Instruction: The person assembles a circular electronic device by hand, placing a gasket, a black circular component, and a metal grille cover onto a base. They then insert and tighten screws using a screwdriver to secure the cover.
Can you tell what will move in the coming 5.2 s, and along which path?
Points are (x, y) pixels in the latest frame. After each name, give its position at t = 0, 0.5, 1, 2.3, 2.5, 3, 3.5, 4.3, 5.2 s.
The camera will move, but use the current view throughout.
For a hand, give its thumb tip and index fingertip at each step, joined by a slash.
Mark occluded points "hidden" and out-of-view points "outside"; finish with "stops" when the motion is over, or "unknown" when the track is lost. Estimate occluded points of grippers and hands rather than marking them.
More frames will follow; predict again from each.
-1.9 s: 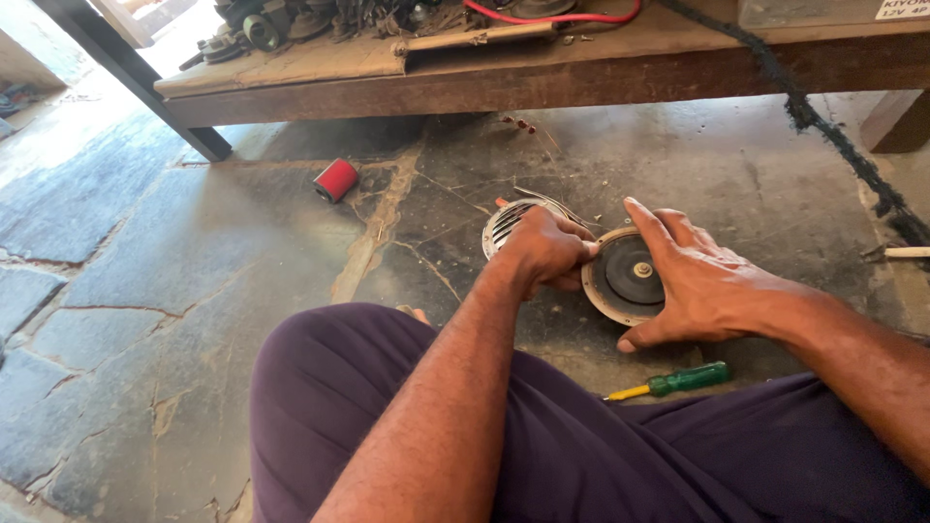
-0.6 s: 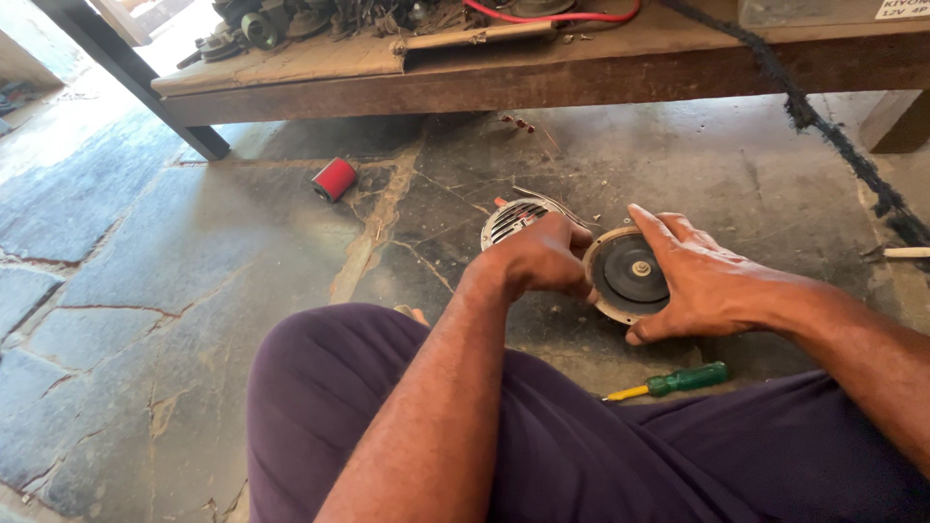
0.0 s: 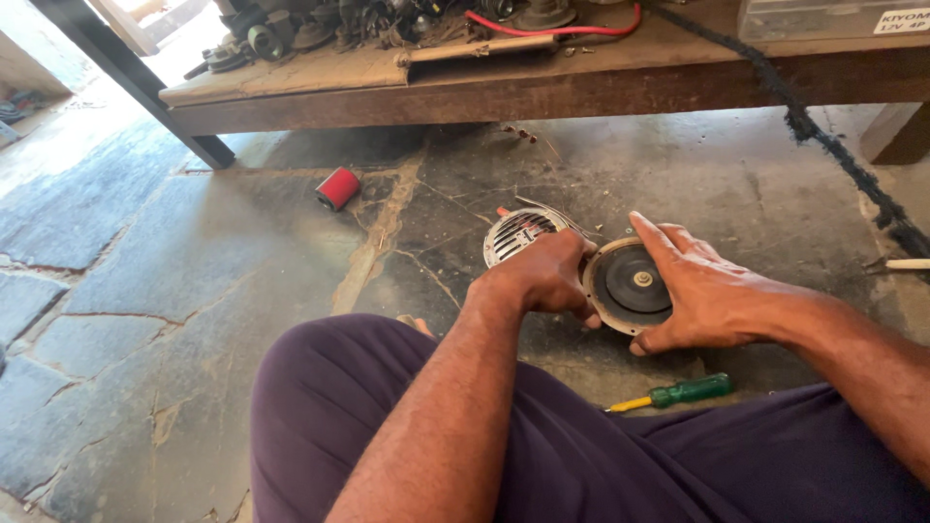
chrome slotted grille cover: (520, 237) (520, 237) (520, 237) (520, 237) (520, 237) (520, 237) (529, 245) (531, 210) (653, 174)
left hand: (588, 326)/(595, 278) (589, 324)/(599, 272) (589, 323)/(601, 268) (586, 323)/(599, 279) (587, 326)/(593, 287) (583, 321)/(571, 277) (555, 248)/(476, 188) (574, 231)/(473, 164) (565, 155)/(565, 170)
right hand: (640, 356)/(643, 210) (635, 351)/(643, 205) (633, 356)/(636, 205) (681, 253)/(683, 247) (679, 252)/(681, 249) (675, 243)/(686, 244) (702, 210)/(727, 212) (701, 196)/(740, 176) (736, 151)/(717, 172)

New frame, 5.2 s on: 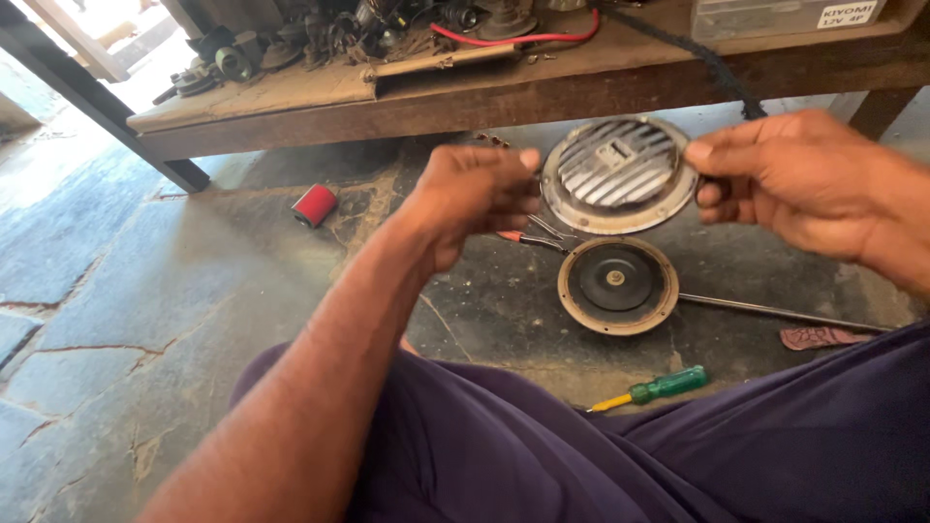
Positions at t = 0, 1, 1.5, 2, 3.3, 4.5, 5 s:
chrome slotted grille cover: (619, 174) (624, 276) (624, 280) (621, 281) (619, 281) (623, 280) (627, 284)
left hand: (534, 160)/(537, 175) (566, 263)/(569, 262) (567, 272)/(568, 265) (563, 274)/(561, 270) (568, 269)/(572, 269) (574, 279)/(569, 268) (580, 275)/(573, 266)
right hand: (699, 147)/(684, 168) (681, 257)/(682, 238) (680, 262)/(672, 241) (670, 266)/(662, 243) (612, 360)/(644, 205) (621, 327)/(676, 190) (624, 354)/(655, 208)

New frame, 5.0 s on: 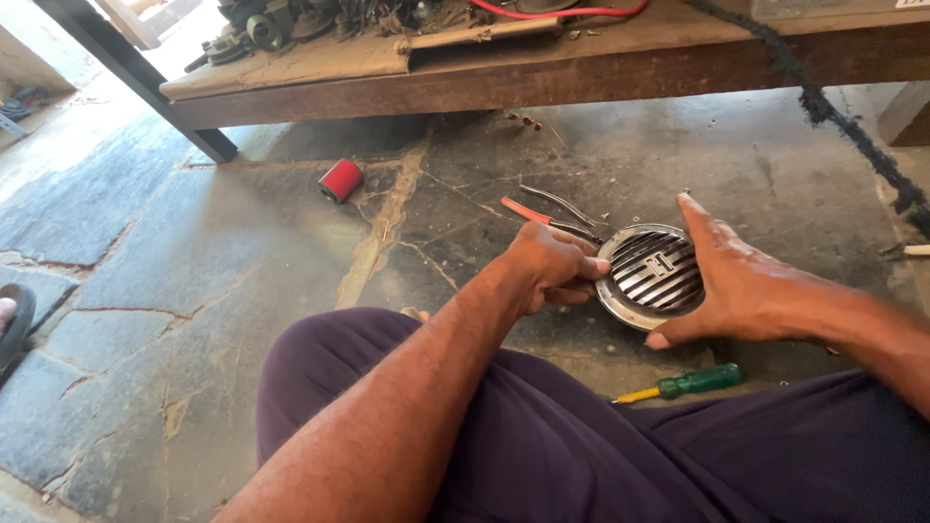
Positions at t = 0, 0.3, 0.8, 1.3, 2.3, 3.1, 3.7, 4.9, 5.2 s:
right hand: (647, 346)/(691, 198) (653, 344)/(708, 201) (666, 356)/(708, 211) (652, 365)/(686, 208) (627, 345)/(679, 188) (640, 349)/(678, 190) (651, 351)/(664, 189) (643, 345)/(671, 193) (644, 349)/(667, 197)

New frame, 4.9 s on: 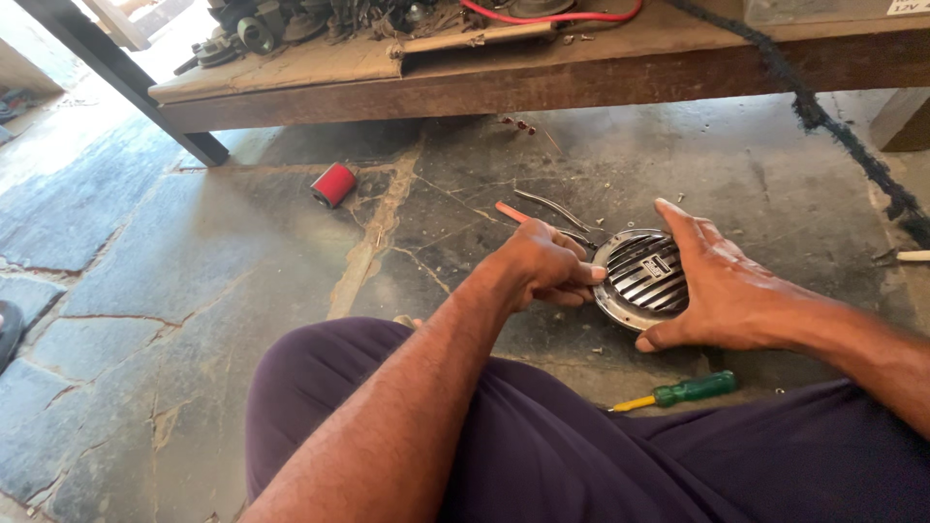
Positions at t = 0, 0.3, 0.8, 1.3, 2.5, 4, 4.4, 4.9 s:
chrome slotted grille cover: (650, 279) (649, 280) (655, 282) (651, 282) (651, 282) (633, 261) (634, 261) (643, 265)
small metal screw: hidden hidden (646, 349) (646, 349) hidden (696, 242) (692, 245) hidden
left hand: (603, 270)/(589, 261) (600, 272)/(595, 271) (596, 278)/(595, 274) (566, 289)/(561, 293) (577, 346)/(570, 326) (578, 237)/(582, 251) (583, 238)/(585, 248) (592, 234)/(595, 251)
right hand: (638, 350)/(665, 198) (639, 354)/(661, 201) (742, 187)/(760, 157) (762, 296)/(778, 284) (653, 405)/(661, 402) (712, 234)/(703, 224) (706, 243)/(700, 233) (712, 254)/(708, 257)

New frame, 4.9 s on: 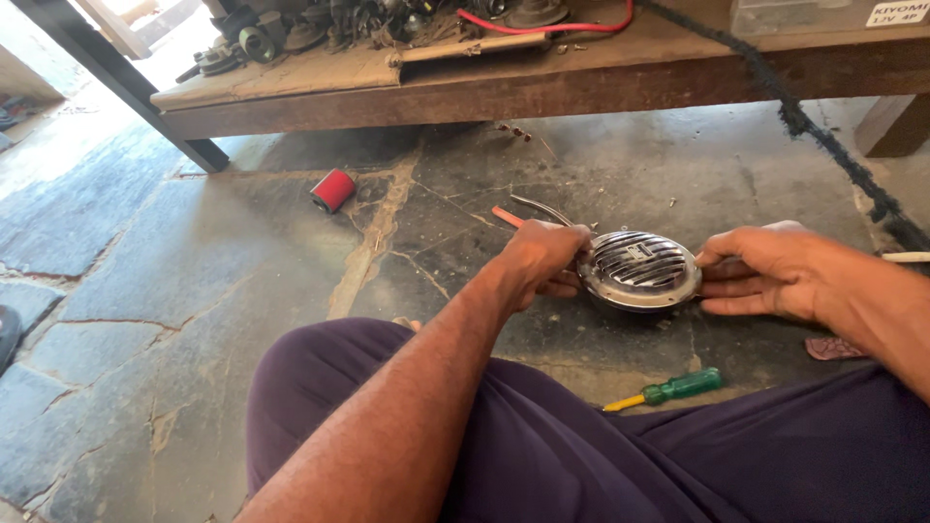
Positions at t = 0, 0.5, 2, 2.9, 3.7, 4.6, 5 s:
left hand: (587, 238)/(590, 256) (588, 237)/(590, 258) (594, 239)/(593, 258) (595, 261)/(592, 261) stops
right hand: (705, 258)/(702, 261) (698, 255)/(696, 268) (656, 244)/(669, 209) (660, 241)/(652, 222) (681, 329)/(681, 318) (710, 341)/(689, 324) (716, 209)/(698, 175)

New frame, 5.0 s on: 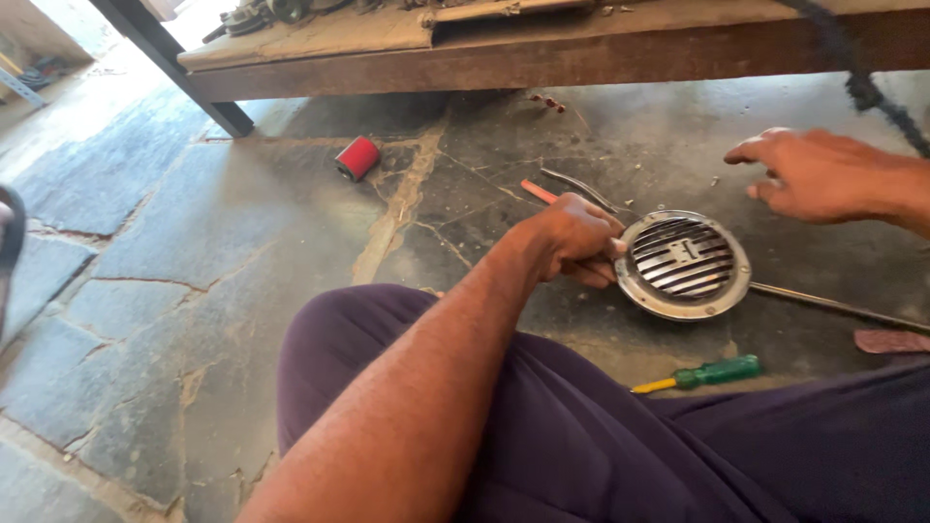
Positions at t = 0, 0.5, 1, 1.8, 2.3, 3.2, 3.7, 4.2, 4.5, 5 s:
chrome slotted grille cover: (682, 263) (688, 269) (687, 273) (689, 275) (696, 280) (687, 265) (667, 262) stops
small metal screw: (715, 180) (683, 198) (652, 215) (649, 217) (656, 221) hidden hidden hidden hidden hidden
left hand: (625, 240)/(633, 238) (629, 245)/(645, 240) (621, 250)/(644, 243) (628, 246)/(644, 239) (637, 251)/(650, 245) (620, 233)/(626, 232) (535, 227)/(552, 211) (545, 225)/(542, 211) (604, 213)/(592, 234) (628, 257)/(609, 274)
right hand: (756, 191)/(739, 155) (746, 216)/(733, 207) (659, 213)/(654, 207) (655, 216)/(657, 207) (661, 221)/(657, 214) (758, 223)/(772, 213) (735, 218)/(752, 205) (716, 230)/(726, 222) (714, 227)/(730, 219) (710, 225)/(727, 218)

